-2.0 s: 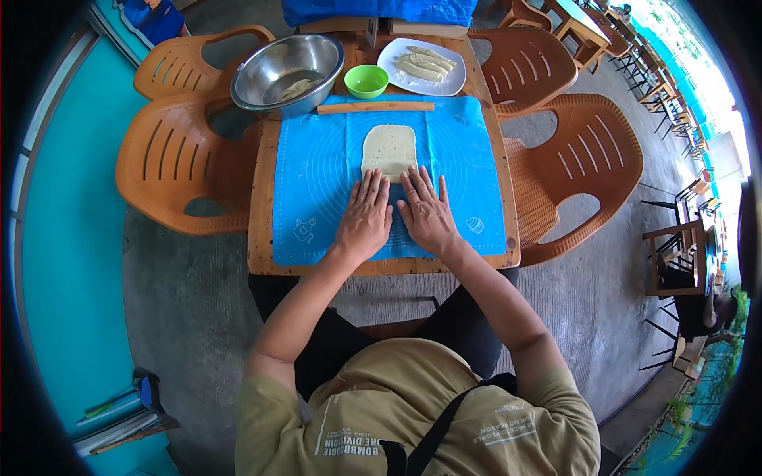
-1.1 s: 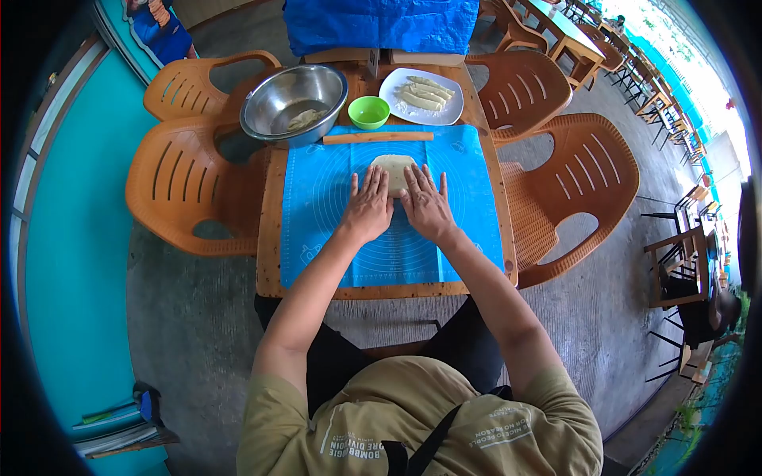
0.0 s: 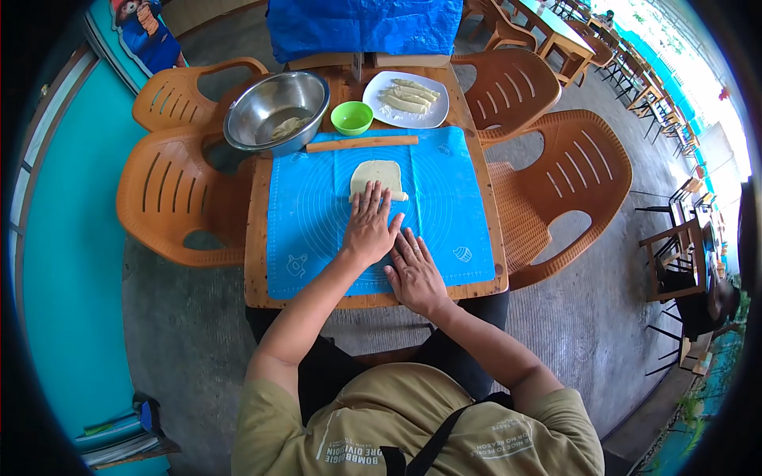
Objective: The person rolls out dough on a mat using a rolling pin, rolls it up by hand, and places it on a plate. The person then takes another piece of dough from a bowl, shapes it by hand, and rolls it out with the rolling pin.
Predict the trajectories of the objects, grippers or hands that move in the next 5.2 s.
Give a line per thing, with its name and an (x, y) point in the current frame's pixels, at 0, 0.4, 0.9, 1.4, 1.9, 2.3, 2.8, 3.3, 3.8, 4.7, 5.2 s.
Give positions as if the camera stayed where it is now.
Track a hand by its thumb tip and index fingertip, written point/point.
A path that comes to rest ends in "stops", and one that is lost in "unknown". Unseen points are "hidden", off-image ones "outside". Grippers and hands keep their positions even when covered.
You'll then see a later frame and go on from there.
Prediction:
pale dough sheet rolled into a log: (377, 180) (380, 176) (380, 174) (380, 172) (379, 168) (377, 168) (376, 162) (382, 160) (369, 162) (365, 165) (372, 148)
left hand: (400, 212)/(385, 184) (401, 189)/(385, 167) (409, 203)/(393, 174) (405, 190)/(388, 166) (404, 196)/(387, 165) (405, 194)/(386, 166) (402, 170)/(383, 146) (389, 169)/(376, 141) (301, 207)/(280, 187) (282, 221)/(265, 206) (283, 221)/(265, 206)

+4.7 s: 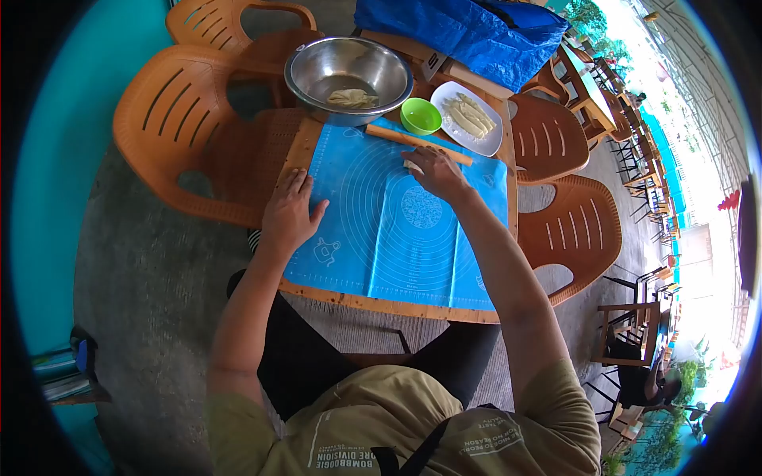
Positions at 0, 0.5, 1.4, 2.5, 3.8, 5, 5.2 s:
pale dough sheet rolled into a log: (426, 170) (440, 158) (493, 160) (465, 127) stops
left hand: (324, 198)/(306, 174) (324, 197)/(306, 173) (327, 196)/(307, 173) (328, 200)/(308, 173) (301, 148)/(295, 146) (321, 70)/(312, 78) (334, 83)/(338, 69)
right hand: (413, 168)/(404, 150) (422, 157)/(422, 139) (503, 149)/(510, 138) (480, 122)/(485, 119) (465, 175)/(469, 165) (348, 106)/(349, 88) (349, 100)/(345, 85)

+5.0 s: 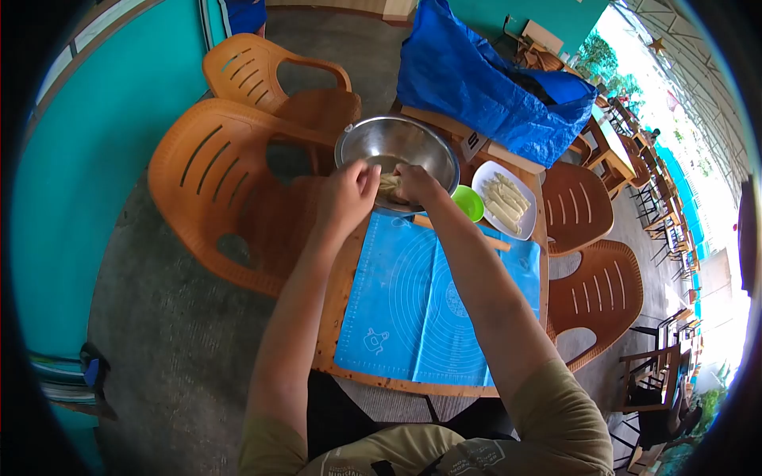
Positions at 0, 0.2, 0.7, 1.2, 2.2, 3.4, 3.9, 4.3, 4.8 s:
round piece of pale dough: (391, 183) (393, 178) (406, 185) (409, 166) (421, 154) (427, 172) (468, 146) (481, 230) hidden
left hand: (378, 167)/(368, 172) (384, 171)/(387, 155) (403, 195)/(402, 175) (400, 180)/(390, 173) (421, 178)/(408, 165) (405, 172)/(406, 165) (415, 187)/(392, 149) (471, 178)/(498, 201) (524, 348)/(537, 314)
right hand: (394, 191)/(394, 171) (395, 185)/(391, 168) (396, 170)/(397, 171) (407, 151)/(406, 150) (424, 138)/(421, 134) (413, 163)/(413, 167) (478, 121)/(457, 126) (481, 226)/(490, 203) (522, 376)/(552, 317)

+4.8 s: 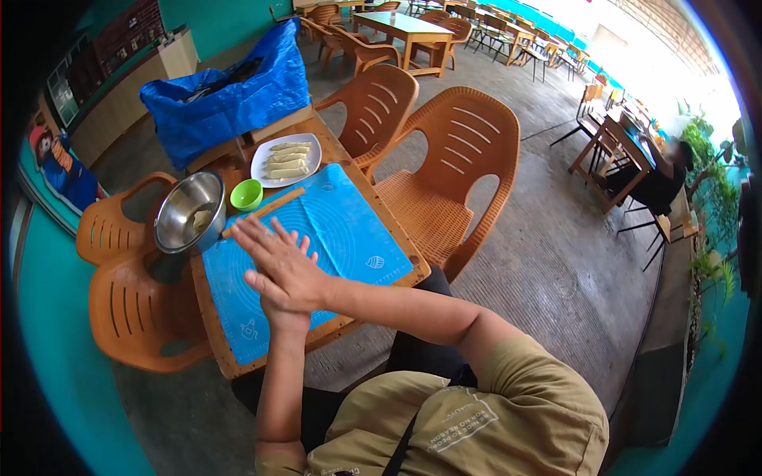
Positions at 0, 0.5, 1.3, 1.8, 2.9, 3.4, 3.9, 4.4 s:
round piece of pale dough: hidden hidden hidden hidden (285, 322) (314, 282) (276, 259) (279, 256)
left hand: (247, 259)/(266, 226) (214, 283)/(239, 241) unknown
right hand: (246, 279)/(236, 225) (252, 294)/(241, 241) (249, 332)/(228, 272) (241, 322)/(223, 262) (282, 338)/(259, 311) (301, 256)/(296, 273) (286, 255)/(281, 233) (282, 259)/(267, 250)

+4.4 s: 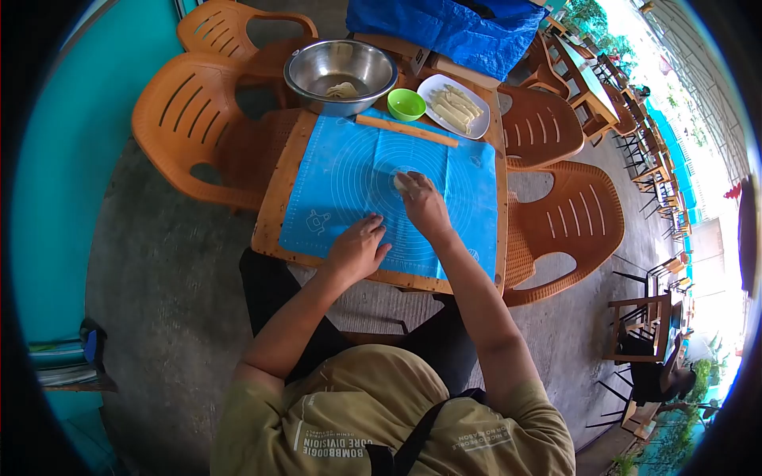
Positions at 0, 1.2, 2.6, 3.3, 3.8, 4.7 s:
round piece of pale dough: (404, 182) (434, 174) (409, 204) (405, 208) (407, 183) (407, 185)
left hand: (389, 240)/(380, 223) (386, 245)/(378, 226) (401, 195)/(408, 191) (396, 199)/(389, 197) (388, 238)/(379, 210) (390, 238)/(379, 209)
right hand: (405, 187)/(398, 168) (424, 168)/(434, 159) (414, 196)/(415, 179) (406, 200)/(407, 200) (409, 193)/(408, 175) (428, 142)/(429, 132)

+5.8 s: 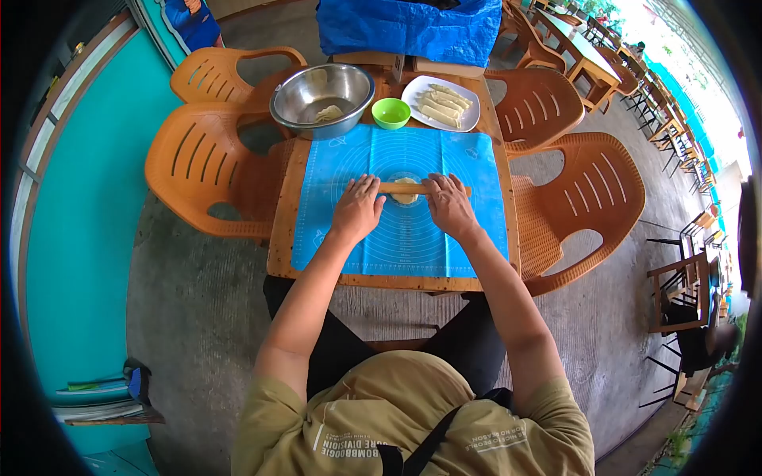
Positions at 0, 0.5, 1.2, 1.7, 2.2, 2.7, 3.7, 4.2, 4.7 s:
wooden rolling pin: (407, 188) (406, 187) (406, 178) stops
left hand: (382, 194)/(375, 176) (383, 184)/(376, 168) (389, 163)/(377, 150) (388, 151)/(375, 137) unknown
right hand: (429, 191)/(425, 180) (421, 182)/(423, 162) unknown

